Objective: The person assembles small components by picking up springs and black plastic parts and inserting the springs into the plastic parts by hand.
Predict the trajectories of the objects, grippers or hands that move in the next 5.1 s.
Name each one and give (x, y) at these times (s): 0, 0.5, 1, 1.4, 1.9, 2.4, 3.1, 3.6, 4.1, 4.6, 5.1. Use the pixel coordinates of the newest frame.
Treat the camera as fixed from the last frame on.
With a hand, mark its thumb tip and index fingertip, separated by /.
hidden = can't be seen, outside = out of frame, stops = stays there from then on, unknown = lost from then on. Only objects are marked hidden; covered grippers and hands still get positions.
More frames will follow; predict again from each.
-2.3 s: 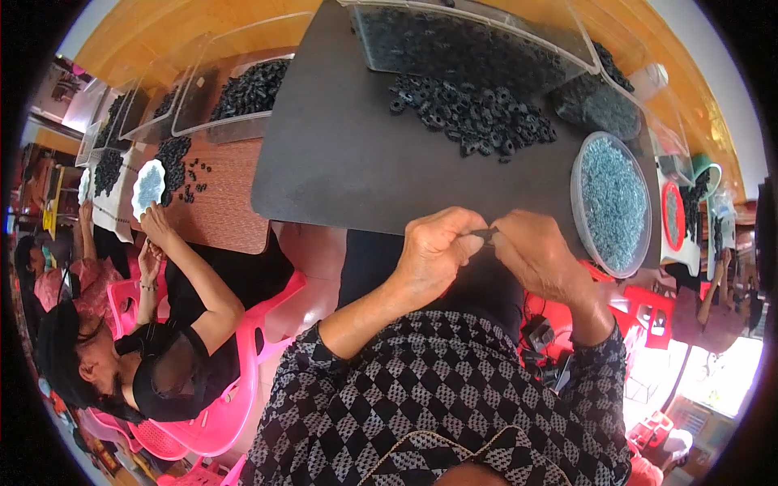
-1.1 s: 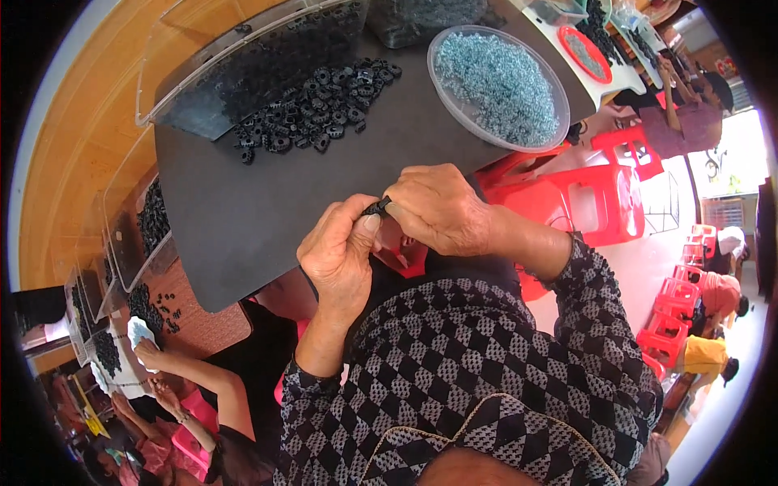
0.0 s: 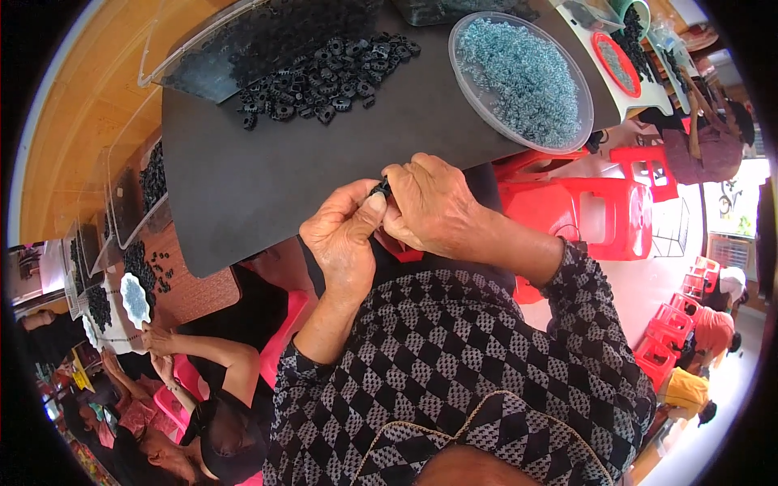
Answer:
black plastic cord lock: (381, 190) (376, 179) outside hidden hidden hidden hidden hidden hidden hidden hidden
black plastic cord lock housing: hidden hidden hidden hidden hidden hidden (328, 115) (333, 117) (339, 129) (359, 142) (356, 152)
left hand: (383, 197)/(374, 183) (371, 184)/(370, 172) (295, 250)/(312, 184) unknown
right hand: (389, 204)/(401, 194) (385, 198)/(379, 161) outside outside (462, 81)/(457, 68) (415, 122)/(405, 109) (389, 104)/(377, 92) (392, 104)/(384, 91) (390, 111)/(380, 98) (374, 144)/(376, 133) (375, 161)/(376, 148)

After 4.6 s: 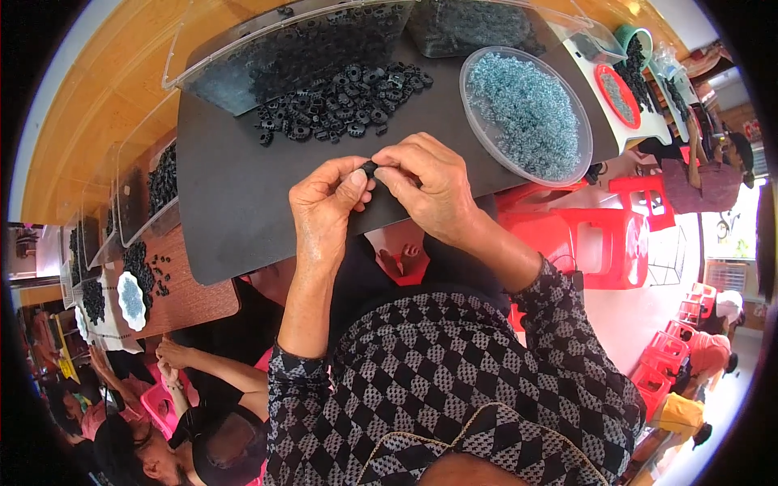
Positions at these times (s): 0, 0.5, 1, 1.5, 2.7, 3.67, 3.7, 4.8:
black plastic cord lock housing: (368, 169) (365, 178) (373, 189) (371, 185) (373, 184) (334, 148) stops
small metal spring: hidden hidden hidden hidden hidden (375, 147) (379, 141) (386, 125)
left hand: (363, 173)/(368, 161) (361, 176)/(355, 151) (369, 192)/(365, 172) (367, 187)/(365, 176) (370, 186)/(368, 176) (342, 152)/(333, 143) (339, 152)/(330, 144) (334, 157)/(332, 149)
right hand: (383, 172)/(386, 162) (382, 188)/(384, 176) (384, 191)/(382, 178) (479, 142)/(476, 130) (504, 124)/(506, 119) (390, 153)/(395, 149) (394, 146)/(399, 142) (383, 159)/(385, 147)

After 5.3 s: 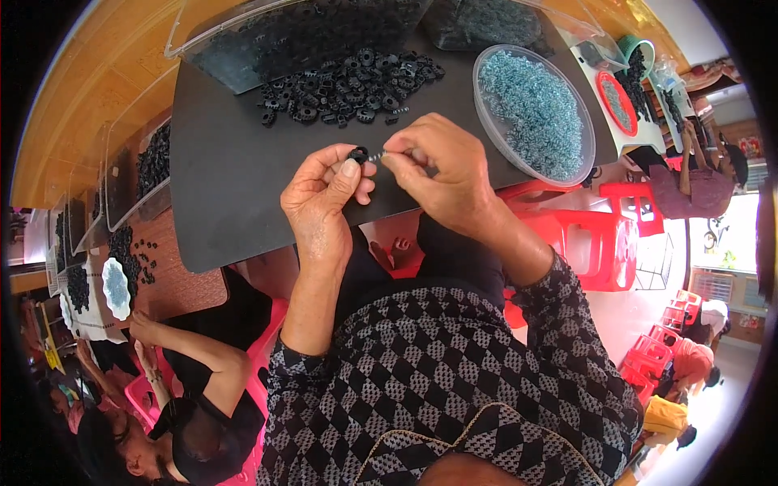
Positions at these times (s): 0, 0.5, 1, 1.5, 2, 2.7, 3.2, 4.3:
black plastic cord lock housing: (357, 156) (367, 163) (356, 162) (358, 164) (353, 161) (359, 168) (363, 175) (374, 193)
small black plastic plunger: (390, 120) (390, 120) (390, 120) (384, 134) (378, 148) (373, 164) (389, 160) (385, 183)
left hand: (352, 160)/(352, 147) (361, 168)/(360, 154) (351, 166)/(352, 156) (349, 168)/(352, 157) (348, 168)/(349, 156) (353, 171)/(354, 162) (359, 180)/(360, 162) (376, 200)/(371, 181)
right hand: (393, 158)/(398, 150) (392, 158)/(394, 150) (408, 150)/(399, 137) (408, 124)/(397, 116) (388, 155)/(394, 147) (385, 163)/(376, 155) (401, 157)/(398, 146) (397, 186)/(387, 177)

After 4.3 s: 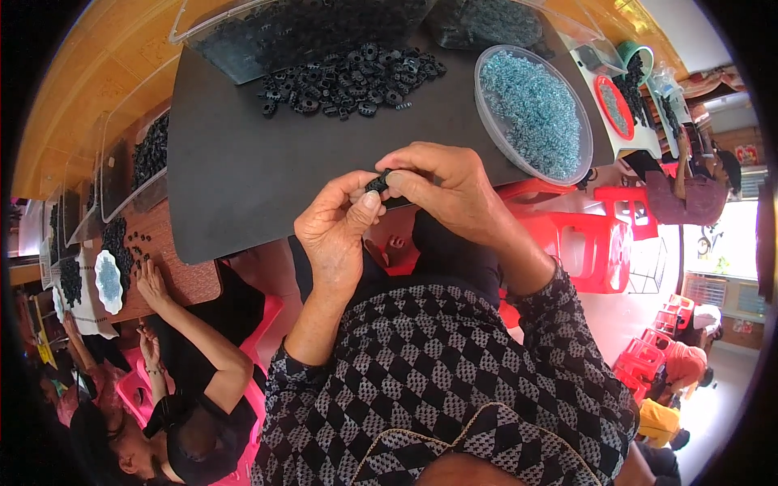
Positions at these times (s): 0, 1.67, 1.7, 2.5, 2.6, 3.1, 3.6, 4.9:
small black plastic plunger: (385, 176) (382, 196) (383, 196) hidden hidden hidden hidden hidden
left hand: (376, 193)/(372, 174) (377, 203)/(376, 193) (378, 204)/(377, 193) (378, 193)/(372, 183) (378, 193)/(371, 180) (363, 181)/(375, 170) (372, 177)/(382, 165) (364, 126)/(361, 118)
right hand: (397, 179)/(388, 171) (395, 213)/(406, 204) (395, 213)/(406, 204) (383, 200)/(395, 192) (381, 202)/(389, 196) (382, 194)/(382, 162) (390, 190)/(393, 162) outside

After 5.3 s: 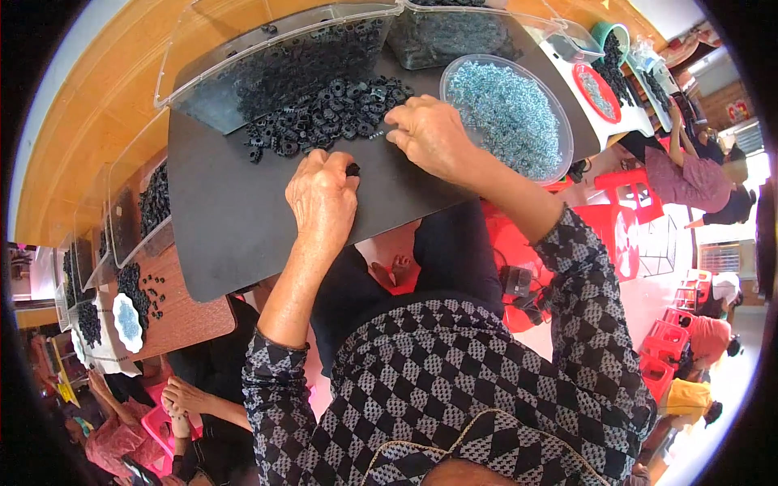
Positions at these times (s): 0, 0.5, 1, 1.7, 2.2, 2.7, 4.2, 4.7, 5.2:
small metal spring: (377, 135) (376, 145) (367, 143) (359, 193) hidden hidden hidden hidden hidden
black plastic cord lock housing: (353, 170) (343, 183) (344, 188) (355, 195) (369, 203) (371, 207) (337, 217) stops
left hand: (348, 179)/(346, 164) (343, 192)/(337, 180) (347, 197)/(341, 183) (357, 202)/(352, 188) (369, 210)/(367, 196) (373, 212)/(370, 201) (339, 220)/(333, 206) stops
right hand: (395, 135)/(394, 123) (392, 139)/(395, 136) (380, 145)/(383, 135) (378, 190)/(382, 186) (382, 199)/(390, 198) (441, 171)/(442, 172) (308, 178)/(312, 161) (303, 172)/(306, 156) (309, 177)/(313, 160)

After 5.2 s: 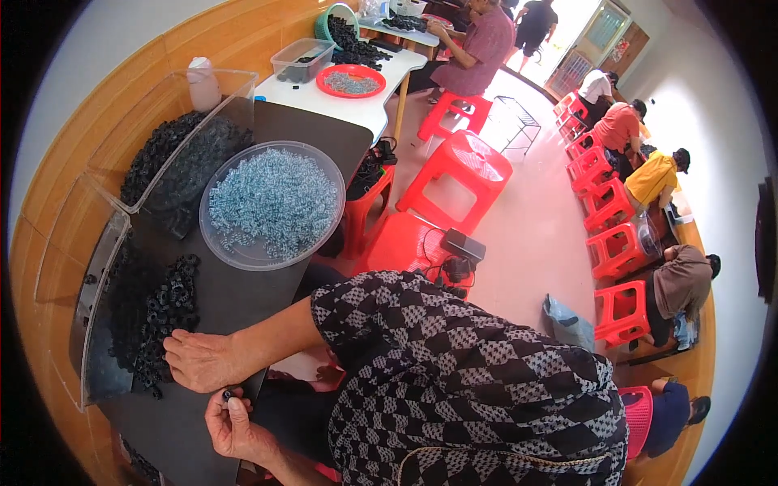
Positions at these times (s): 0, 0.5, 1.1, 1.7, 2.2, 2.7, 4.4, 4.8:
black plastic cord lock housing: (227, 395) (229, 394) (229, 394) (208, 398) (191, 394) (210, 392) (230, 384) (235, 383)
left hand: (230, 396)/(220, 391) (231, 395)/(221, 390) (232, 395)/(221, 391) (213, 398)/(204, 392) (195, 398)/(183, 393) (215, 393)/(204, 387) (233, 386)/(226, 376) (239, 385)/(229, 375)
right hand: (196, 378)/(187, 365) (204, 371)/(192, 357) (208, 366)/(199, 349) (208, 367)/(214, 357) (209, 392)/(220, 391) (225, 369)/(222, 368) (231, 367)/(228, 359) (234, 376)/(232, 362)

